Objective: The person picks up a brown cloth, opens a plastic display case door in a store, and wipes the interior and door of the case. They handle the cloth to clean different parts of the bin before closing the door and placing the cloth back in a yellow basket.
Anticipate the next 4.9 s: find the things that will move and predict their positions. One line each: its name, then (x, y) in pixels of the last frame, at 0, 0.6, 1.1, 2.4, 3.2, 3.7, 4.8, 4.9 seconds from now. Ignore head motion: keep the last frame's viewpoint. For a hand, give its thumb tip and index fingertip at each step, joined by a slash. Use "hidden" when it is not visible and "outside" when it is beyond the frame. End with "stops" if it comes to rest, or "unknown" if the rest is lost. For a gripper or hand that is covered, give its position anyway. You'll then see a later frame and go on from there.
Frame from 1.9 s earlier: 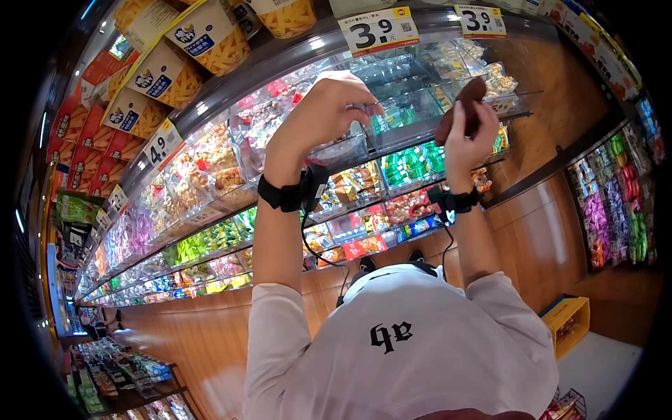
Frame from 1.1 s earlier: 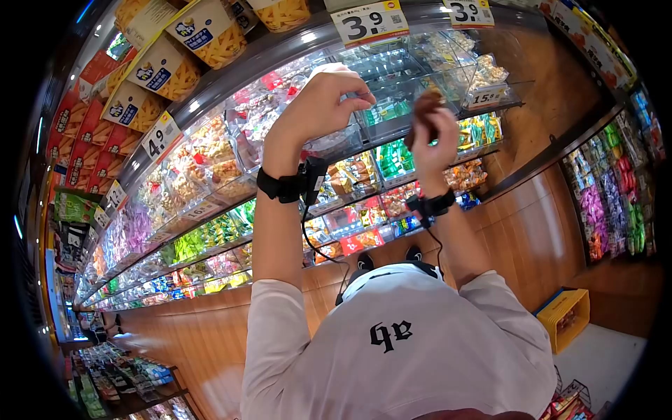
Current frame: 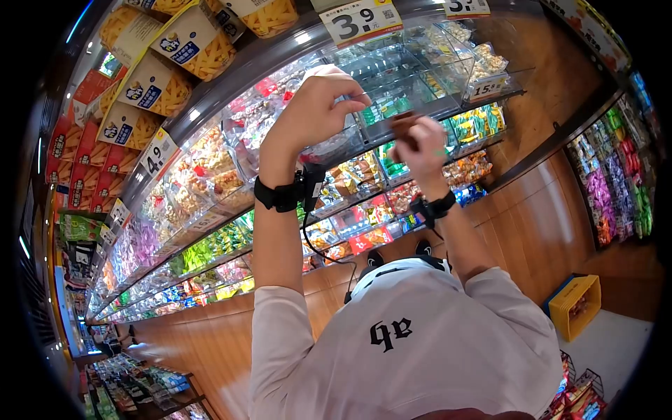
brown cloth: (404, 129) (359, 144) (444, 116) (427, 123) (385, 114) hidden (623, 80) (623, 80)
clear plastic display bin: (401, 90) (399, 90) (396, 87) (381, 88) (388, 81) (398, 78) (411, 73) (420, 76)
left hand: (362, 107)/(361, 103) (359, 105)/(360, 100) (361, 105)/(357, 102) (368, 103)/(348, 104) (359, 96)/(351, 103) (362, 91)/(352, 103) (454, 80)/(444, 81) (461, 82)/(455, 83)
right hand: (399, 138)/(408, 127) (363, 161)/(363, 153) (439, 116)/(452, 111) (423, 116)/(439, 111) (374, 123)/(384, 107) unknown

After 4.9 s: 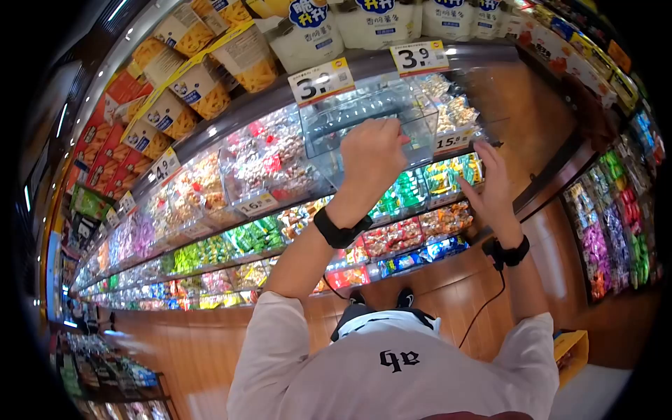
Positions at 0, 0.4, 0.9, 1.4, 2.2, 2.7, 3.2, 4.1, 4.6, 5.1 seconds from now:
clear plastic display bin: (365, 131) (383, 180) (387, 350) outside (442, 313) (418, 229) (380, 183) (362, 142) (360, 144) (371, 134)
left hand: (405, 136)/(396, 137) (429, 204)/(420, 206) (303, 409)/(289, 395) outside (333, 366)/(349, 315) (369, 328)/(351, 246) (377, 255)/(334, 187) (358, 222)/(346, 207) (351, 216)/(342, 201) (411, 250)/(420, 237)
right hand: (464, 177)/(479, 145) (459, 206)/(488, 147) (449, 285)/(451, 240) outside/(386, 385) (505, 340)/(510, 316) (478, 286)/(481, 247) (443, 228)/(445, 197) (399, 168)/(399, 147) (387, 157)/(389, 154) (449, 248)/(451, 240)

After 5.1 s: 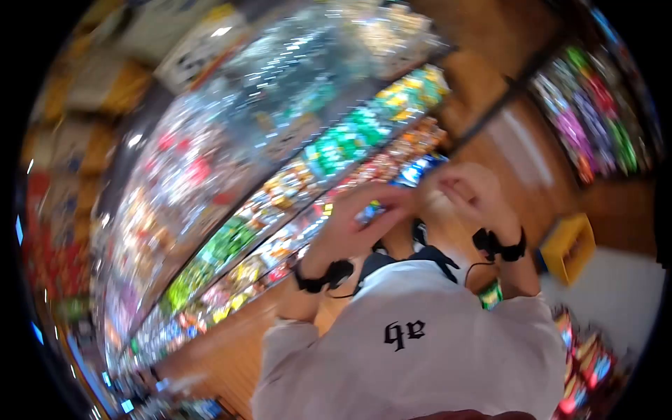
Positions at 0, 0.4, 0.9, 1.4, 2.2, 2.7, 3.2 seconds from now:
left hand: (399, 213)/(406, 195) (576, 330)/(575, 298) (638, 278)/(637, 273) (628, 188)/(628, 191) (616, 214)/(612, 213) (594, 230)/(596, 227) (596, 235)/(594, 234)
right hand: (442, 191)/(442, 181) (538, 263)/(541, 263) (580, 275)/(580, 274) (606, 230)/(605, 232) (579, 263)/(576, 263) (571, 259)/(566, 269) (586, 263)/(583, 264)

